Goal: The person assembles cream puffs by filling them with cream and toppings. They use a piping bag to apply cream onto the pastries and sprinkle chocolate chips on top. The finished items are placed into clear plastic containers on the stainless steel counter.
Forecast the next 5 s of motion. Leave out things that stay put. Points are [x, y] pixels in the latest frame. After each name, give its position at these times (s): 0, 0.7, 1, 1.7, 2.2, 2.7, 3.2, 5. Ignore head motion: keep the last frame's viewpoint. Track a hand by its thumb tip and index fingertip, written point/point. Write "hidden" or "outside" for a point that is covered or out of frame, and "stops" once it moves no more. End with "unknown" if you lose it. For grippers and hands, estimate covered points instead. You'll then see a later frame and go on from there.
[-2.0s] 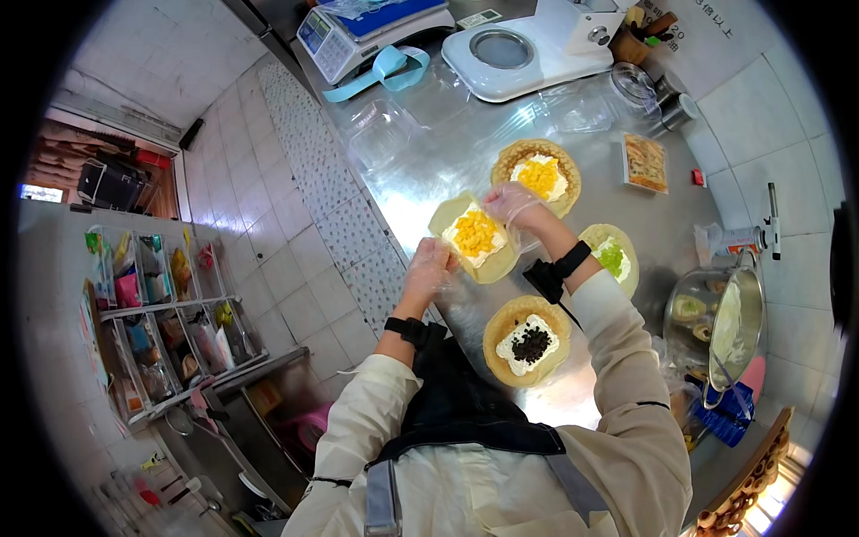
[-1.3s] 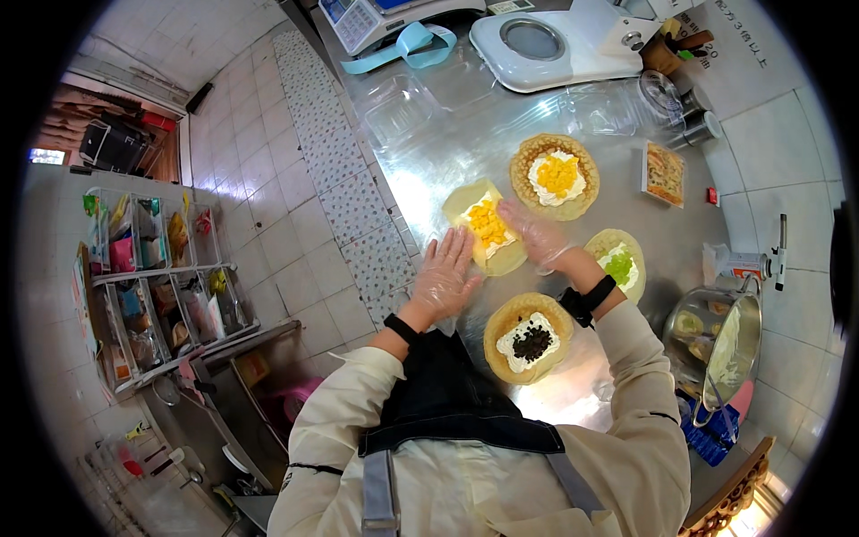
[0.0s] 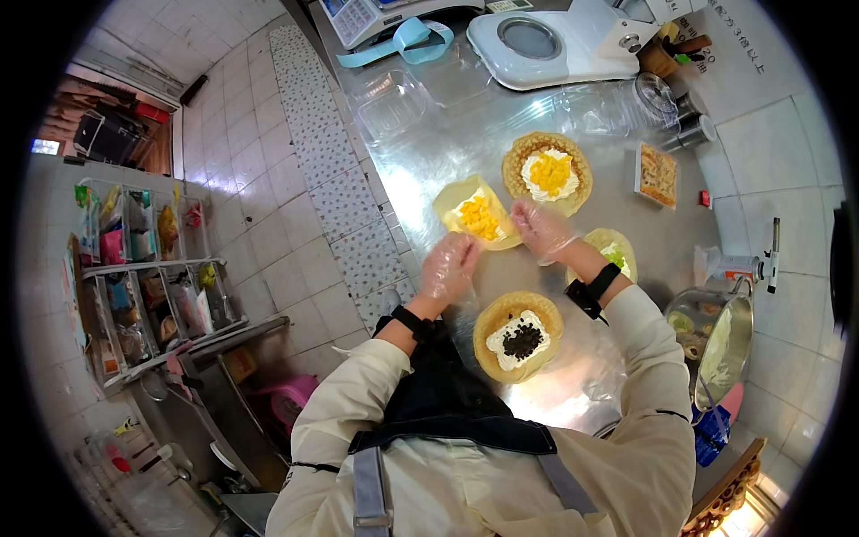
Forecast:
pale crepe with cream and mango: [478, 216] [473, 214] [471, 214] [474, 212] [471, 204] [472, 198] [474, 185] [391, 109]
left hand: [477, 252]/[473, 244] [477, 263]/[481, 252] [468, 276]/[484, 264] [460, 236]/[450, 217] [462, 227]/[450, 201] [464, 219]/[467, 188] [468, 208]/[470, 164] [372, 121]/[377, 123]
right hand: [516, 223]/[516, 217] [511, 228]/[513, 224] [507, 220]/[508, 214] [502, 230]/[498, 208] [491, 216]/[488, 199] [484, 184]/[486, 180] [482, 205]/[488, 207] [398, 113]/[416, 129]

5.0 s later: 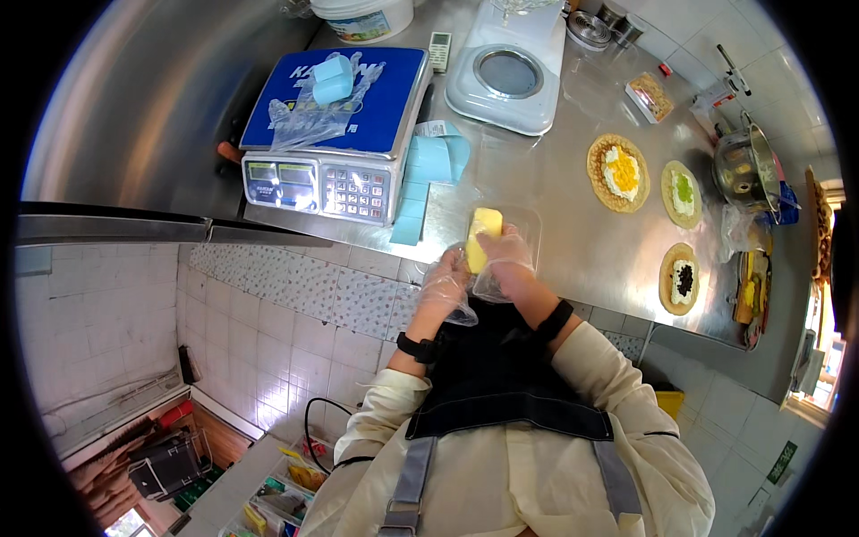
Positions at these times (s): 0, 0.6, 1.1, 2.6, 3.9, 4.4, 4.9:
pale crepe with cream and mango: [482, 238] [482, 235] [476, 226] [454, 226] stops
crepe with cream and chocolate chips: [679, 278] [679, 278] [679, 278] [684, 277] [662, 276] [673, 284] [676, 284]
left hand: [467, 259]/[458, 254] [464, 262]/[462, 240] [460, 262]/[457, 235] [520, 257]/[514, 233] [587, 409]/[576, 399] [643, 370]/[633, 362] [656, 363]/[649, 353]
right hand: [481, 232]/[494, 228] [482, 242]/[504, 220] [465, 249]/[479, 211] [696, 284]/[692, 277] [680, 255]/[679, 254] [693, 261]/[671, 254] [692, 301]/[685, 290]

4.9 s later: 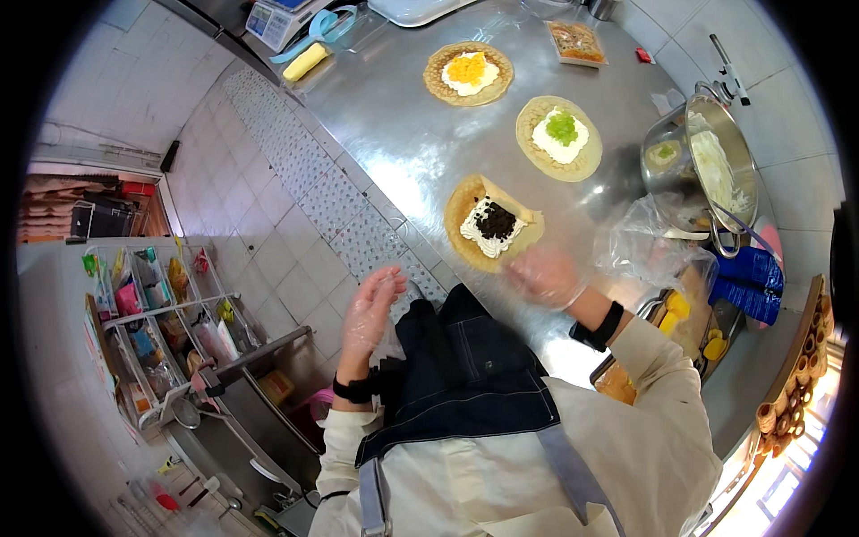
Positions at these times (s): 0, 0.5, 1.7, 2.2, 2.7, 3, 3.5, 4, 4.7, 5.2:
crepe with cream and chocolate chips: [491, 224] [493, 220] [492, 221] [489, 220] [486, 213] [482, 213] [482, 207] [482, 210] [477, 196] [475, 198]
left hand: [391, 282]/[398, 271] [436, 288]/[445, 275] [497, 282]/[501, 266] [508, 272]/[508, 267] [491, 242]/[489, 240] [501, 266]/[506, 252] [491, 245]/[496, 232] [481, 246]/[463, 227] [483, 236]/[480, 201] [472, 219]/[454, 190]
right hand: [510, 269]/[509, 249] [469, 266]/[476, 259] [540, 216]/[547, 219] [532, 216]/[533, 219] [529, 235]/[519, 203] [522, 224]/[519, 209] [519, 228]/[510, 191] [507, 221]/[496, 185] [491, 195]/[485, 188] [482, 202]/[471, 178]

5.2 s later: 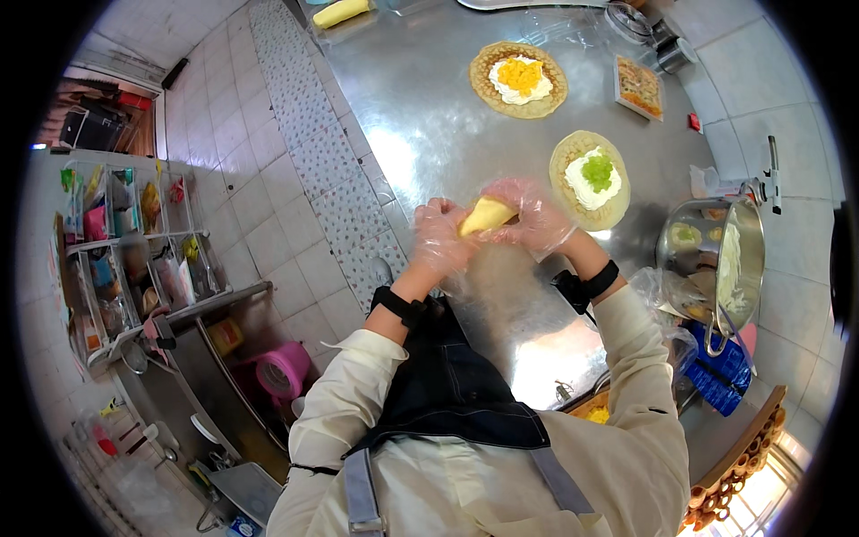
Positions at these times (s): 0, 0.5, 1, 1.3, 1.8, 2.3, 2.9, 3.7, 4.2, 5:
crepe with cream and chocolate chips: [486, 216] [489, 208] [486, 204] [432, 149] [334, 47] [346, 15] [360, 40] [364, 30] [352, 23] [352, 23]
left hand: [476, 237]/[466, 200] [484, 219]/[479, 190] [483, 207]/[489, 197] [422, 149]/[432, 139] [315, 40]/[328, 38] [306, 18]/[318, 1] [335, 37]/[357, 12] [333, 38]/[357, 13] [317, 19]/outside outside
right hand: [495, 225]/[490, 195] [510, 207]/[518, 181] [485, 209]/[485, 204] [436, 150]/[435, 144] [347, 41]/[352, 45] [356, 11]/[366, 14] [359, 37]/[387, 46] [341, 40]/[380, 28] [302, 50]/[340, 39] [540, 36]/[550, 51]

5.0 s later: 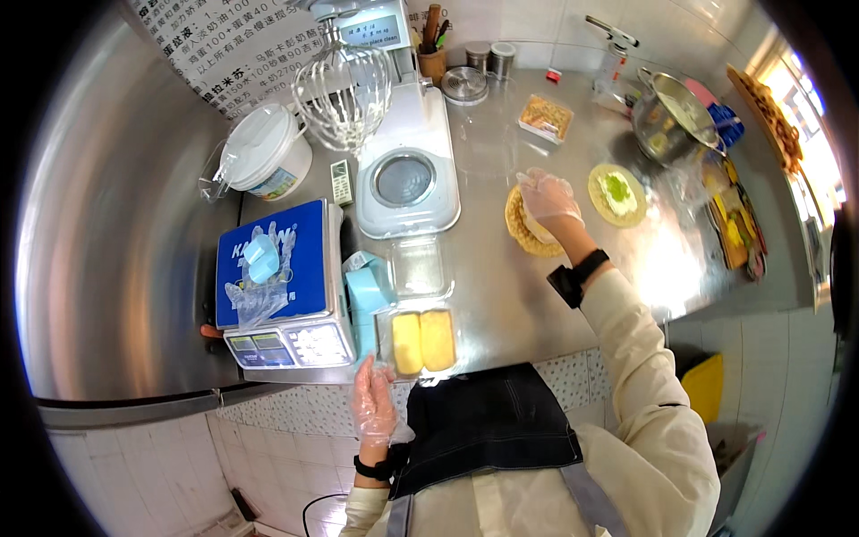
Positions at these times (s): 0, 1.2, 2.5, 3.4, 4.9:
clear plastic clamshell container: [476, 141] [511, 326] [492, 292] stops
left hand: [380, 378]/[371, 358] [436, 392]/[430, 387] [524, 341]/[513, 339] [529, 263]/[523, 272] [525, 270]/[523, 266]
right hand: [526, 185]/[531, 182] [494, 282]/[491, 282] [571, 195]/[563, 189] [529, 195]/[531, 196] [565, 246]/[567, 244]

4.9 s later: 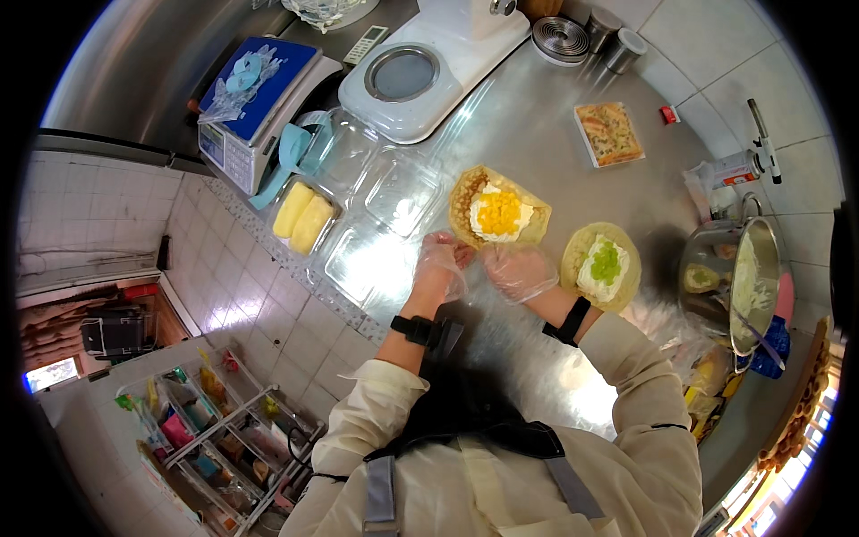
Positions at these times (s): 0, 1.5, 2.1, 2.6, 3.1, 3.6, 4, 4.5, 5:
browned crepe with cream and mango: [498, 212] [493, 211] [487, 205] [486, 199] [487, 204] [486, 198] [481, 185] [481, 190] [472, 200]
left hand: [450, 240]/[453, 236] [516, 274]/[513, 254] [502, 242]/[495, 231] [501, 240]/[507, 220] [503, 266]/[482, 242] [501, 237]/[490, 209] [499, 224]/[495, 190] [484, 209]/[474, 189] [478, 259]/[445, 226]
right hand: [496, 256]/[500, 257] [529, 195]/[535, 196] [531, 208]/[530, 203] [530, 202]/[525, 189] [520, 194]/[516, 186] [515, 214]/[506, 178] [504, 194]/[502, 176] [506, 196]/[482, 163] [495, 204]/[471, 177]

